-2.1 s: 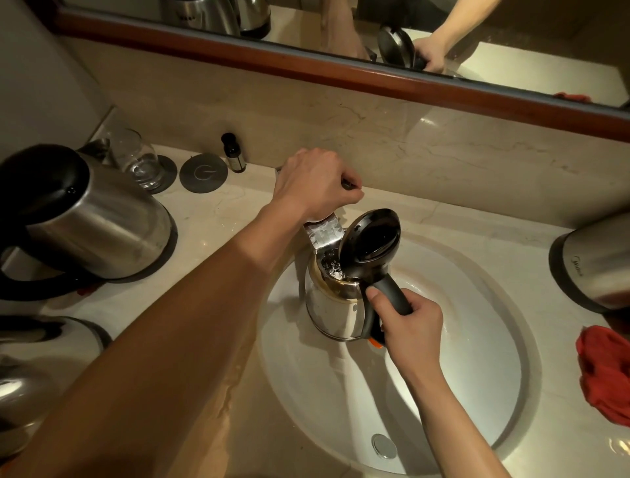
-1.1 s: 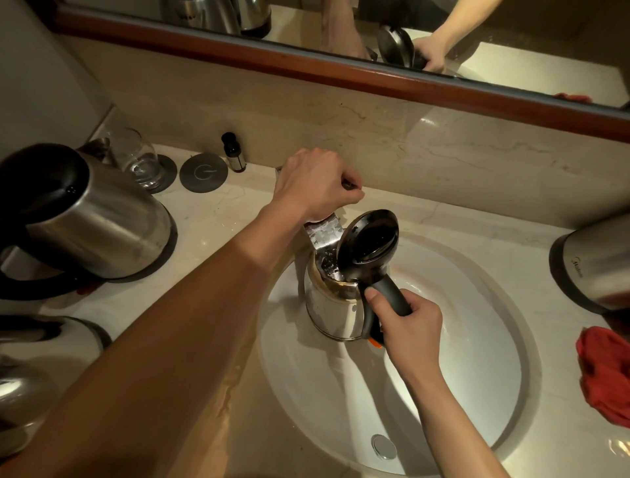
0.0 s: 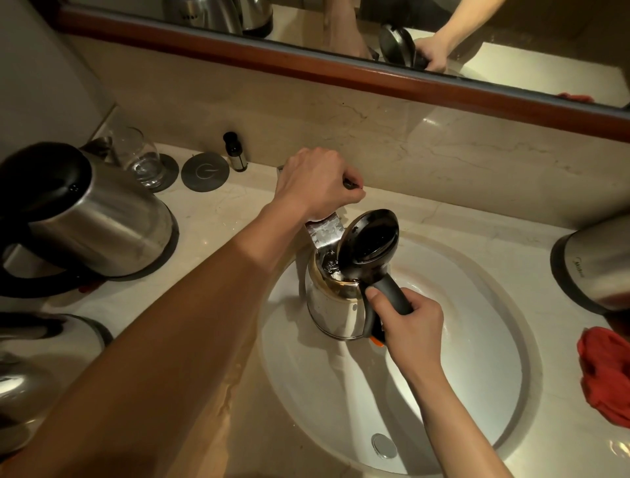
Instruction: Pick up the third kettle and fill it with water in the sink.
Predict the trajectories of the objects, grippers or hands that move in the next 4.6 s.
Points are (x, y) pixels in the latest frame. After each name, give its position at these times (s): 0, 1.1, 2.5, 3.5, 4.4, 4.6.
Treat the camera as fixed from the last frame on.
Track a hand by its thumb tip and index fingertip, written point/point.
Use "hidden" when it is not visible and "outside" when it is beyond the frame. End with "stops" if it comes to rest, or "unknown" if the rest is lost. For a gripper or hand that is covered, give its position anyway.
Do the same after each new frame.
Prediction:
left hand: (364, 181)/(360, 180) (364, 181)/(360, 180) (365, 182)/(360, 179) (362, 193)/(363, 180) (355, 196)/(363, 182) (360, 192)/(361, 183)

